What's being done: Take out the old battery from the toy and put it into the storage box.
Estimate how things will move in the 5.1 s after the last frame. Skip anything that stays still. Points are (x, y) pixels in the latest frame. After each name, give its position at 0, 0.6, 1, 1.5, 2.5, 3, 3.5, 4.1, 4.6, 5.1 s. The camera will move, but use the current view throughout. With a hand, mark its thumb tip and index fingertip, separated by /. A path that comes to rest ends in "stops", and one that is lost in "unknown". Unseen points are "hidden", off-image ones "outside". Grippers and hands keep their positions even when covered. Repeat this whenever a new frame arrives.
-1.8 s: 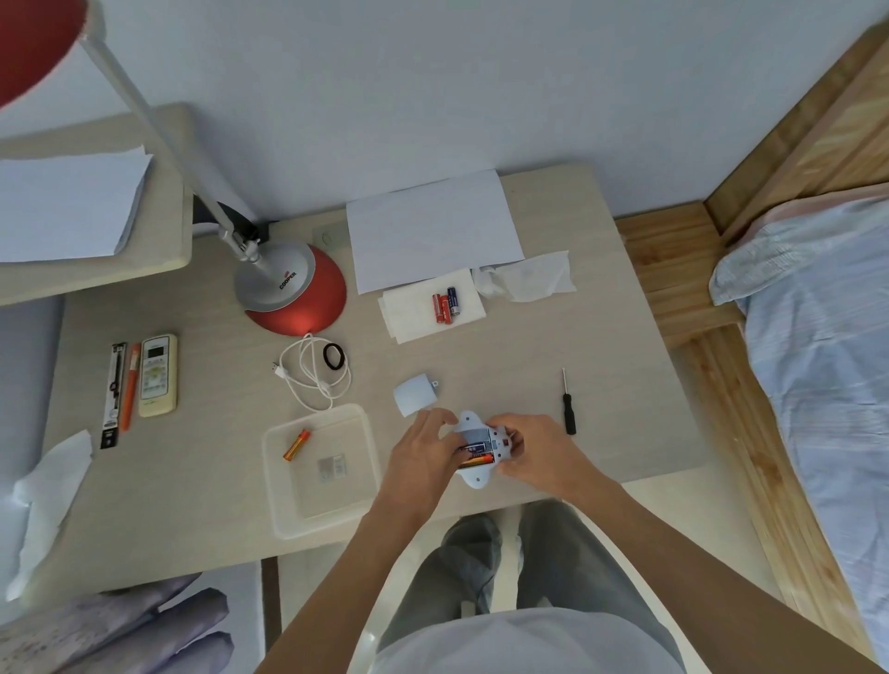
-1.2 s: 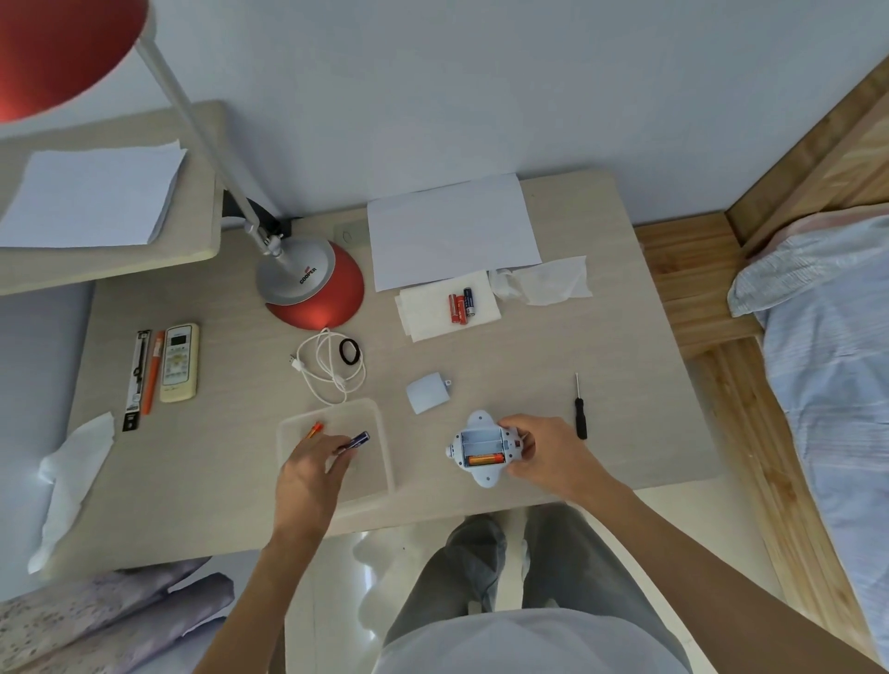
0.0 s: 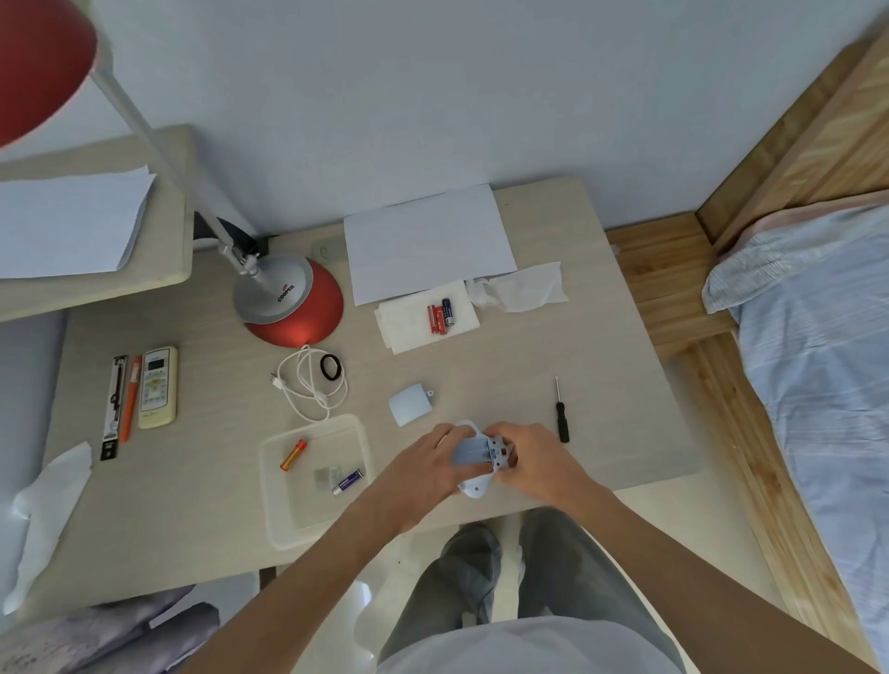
light blue toy: (479, 456) (478, 455) (477, 456) (478, 456) (472, 454) (468, 457) (466, 464) (464, 482) (458, 492) (454, 496)
orange battery: hidden hidden hidden (474, 470) (474, 465) (468, 472) (469, 461) (443, 410) (327, 444) (346, 464)
left hand: (458, 494)/(488, 457) (457, 483)/(486, 459) (457, 481)/(487, 457) (462, 481)/(486, 439) (484, 477)/(465, 431) (486, 481)/(465, 434) (486, 484)/(460, 438) (484, 500)/(449, 461) (475, 516)/(439, 472) (472, 515)/(434, 474)
right hand: (493, 472)/(486, 438) (487, 474)/(483, 441) (488, 472)/(483, 435) (488, 473)/(483, 436) (480, 471)/(485, 445) (481, 463)/(486, 456) (485, 450)/(492, 446) (461, 407)/(459, 407) (345, 435)/(336, 431) (341, 449)/(337, 439)

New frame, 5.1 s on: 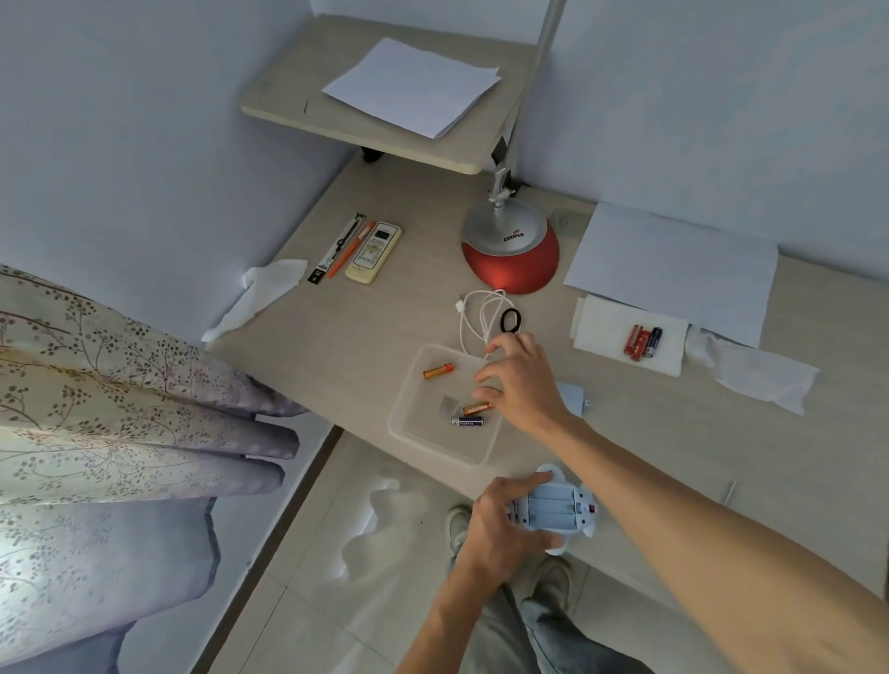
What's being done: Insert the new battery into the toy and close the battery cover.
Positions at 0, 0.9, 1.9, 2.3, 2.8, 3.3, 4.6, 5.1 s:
light blue toy: (554, 509) (579, 484) (602, 479) (598, 472) (602, 472) stops
red battery: (632, 339) (632, 339) (620, 344) (606, 338) (599, 387) (590, 442) (612, 455) (612, 456)
left hand: (560, 539)/(547, 475) (589, 523)/(579, 456) (613, 362)/(628, 334) (597, 357)/(611, 327) (587, 442)/(594, 444) (592, 456)/(595, 444) (629, 466)/(616, 447) (619, 467)/(614, 447)
right hand: (477, 394)/(478, 384) (594, 515)/(593, 475) (624, 510)/(624, 474) (614, 501)/(624, 465) (619, 504)/(627, 466) (619, 494)/(630, 459) stops

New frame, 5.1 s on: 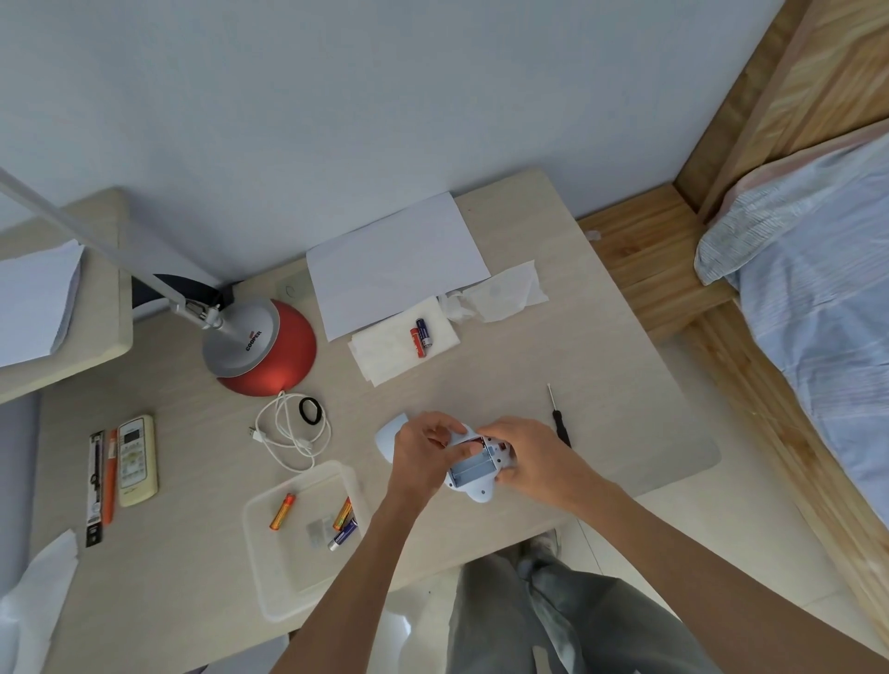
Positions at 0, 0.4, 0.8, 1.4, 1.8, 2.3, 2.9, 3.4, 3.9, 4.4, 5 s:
red battery: (417, 342) (417, 342) (417, 342) (413, 350) (413, 401) (428, 445) (460, 465) (459, 465) (470, 460) (478, 459) (478, 458)
left hand: (478, 446)/(463, 435) (453, 410)/(439, 390) (421, 363)/(403, 331) (421, 360)/(405, 349) (423, 420)/(408, 393) (444, 455)/(422, 442) (468, 469)/(461, 454) (457, 470)/(457, 458) (464, 468)/(467, 452) (477, 468)/(476, 457) (469, 472)/(472, 459)

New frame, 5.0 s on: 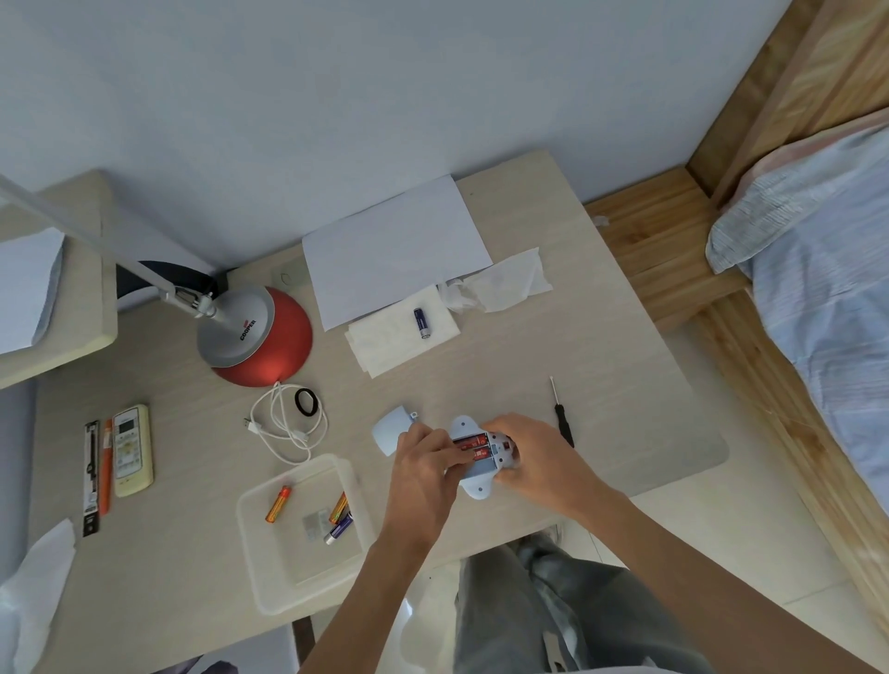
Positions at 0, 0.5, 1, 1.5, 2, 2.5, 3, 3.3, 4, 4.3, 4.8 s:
dark blue battery: (422, 322) (422, 322) (427, 321) (450, 368) (456, 466) (479, 468) (479, 464) (479, 469) stops
left hand: (468, 466)/(471, 453) (437, 393)/(425, 375) (436, 336)/(426, 313) (439, 382)/(447, 372) (452, 470)/(455, 460) (480, 474)/(474, 460) (492, 467)/(489, 455) (495, 472)/(494, 462) (482, 461)/(482, 445) (484, 465)/(486, 458) (478, 477)/(484, 465)

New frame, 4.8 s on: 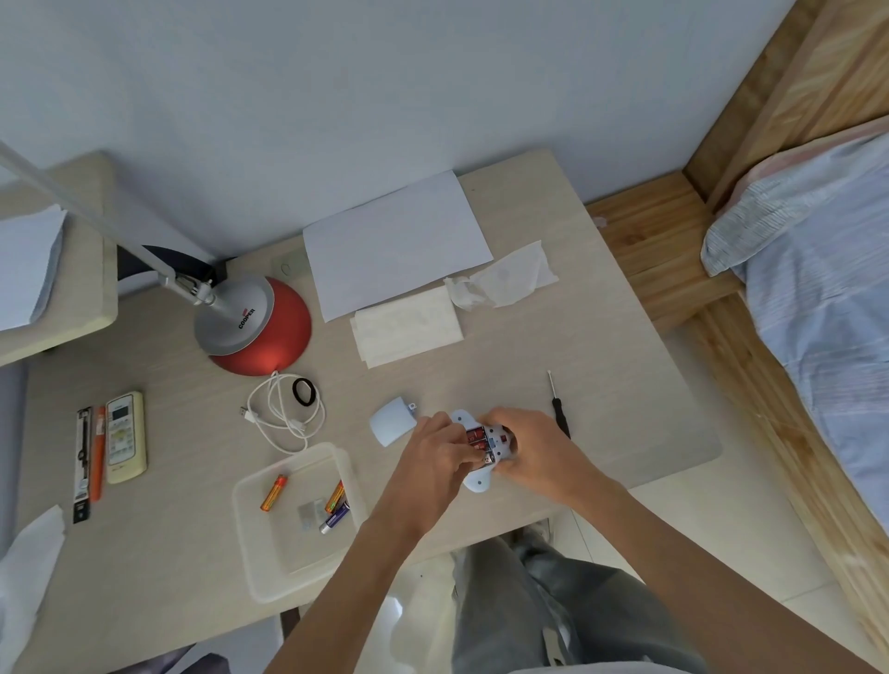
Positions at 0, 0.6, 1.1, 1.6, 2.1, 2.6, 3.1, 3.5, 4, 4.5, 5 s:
light blue battery cover: (392, 421) (392, 421) (399, 417) (421, 414) (468, 440) (469, 443) stops
left hand: (476, 468)/(481, 457) (445, 451)/(440, 430) (405, 437)/(385, 391) (438, 431)/(424, 388) (482, 463)/(469, 417) (475, 469)/(459, 429) (477, 474)/(456, 420) (477, 475)/(448, 424) stops
right hand: (486, 461)/(481, 423) (488, 461)/(479, 419) (487, 463)/(480, 417) (486, 462)/(480, 422) (482, 460)/(480, 422) (485, 460)/(481, 423) (488, 464)/(482, 424) (475, 465)/(471, 430) (475, 433)/(474, 435) (479, 437)/(476, 432) (556, 413)/(574, 411)

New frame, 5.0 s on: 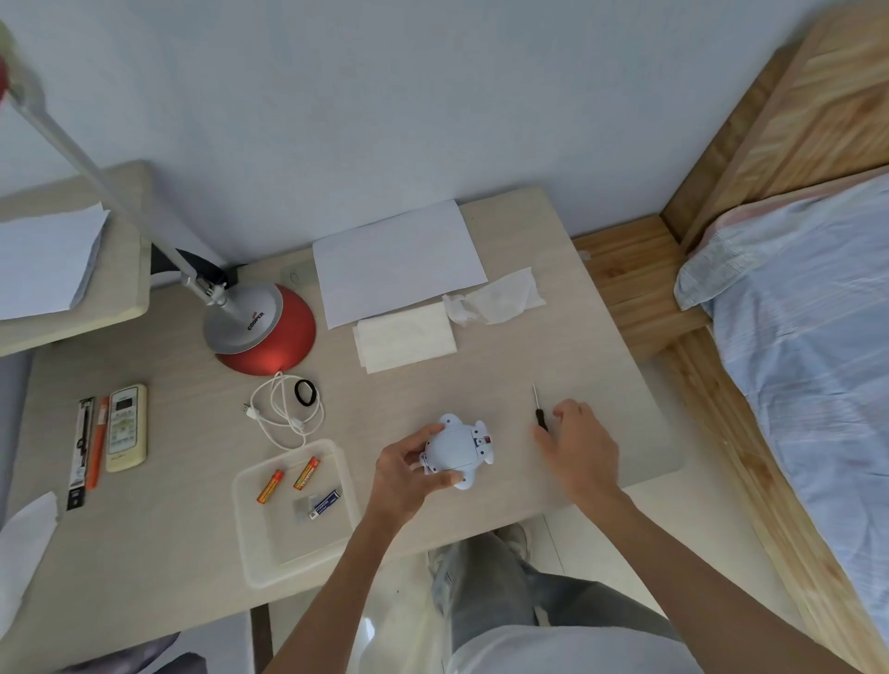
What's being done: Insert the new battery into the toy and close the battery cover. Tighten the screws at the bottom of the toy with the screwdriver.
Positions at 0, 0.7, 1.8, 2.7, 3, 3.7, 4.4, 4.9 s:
black-handled screwdriver: (539, 413) (515, 434) (507, 422) (519, 418) (511, 417) stops
left hand: (464, 478)/(443, 433) (470, 479)/(442, 434) (474, 479)/(451, 431) (486, 472)/(456, 423) stops
right hand: (539, 423)/(555, 422) (520, 429)/(519, 433) (500, 413)/(510, 421) (512, 412)/(526, 421) (509, 414)/(517, 416) stops

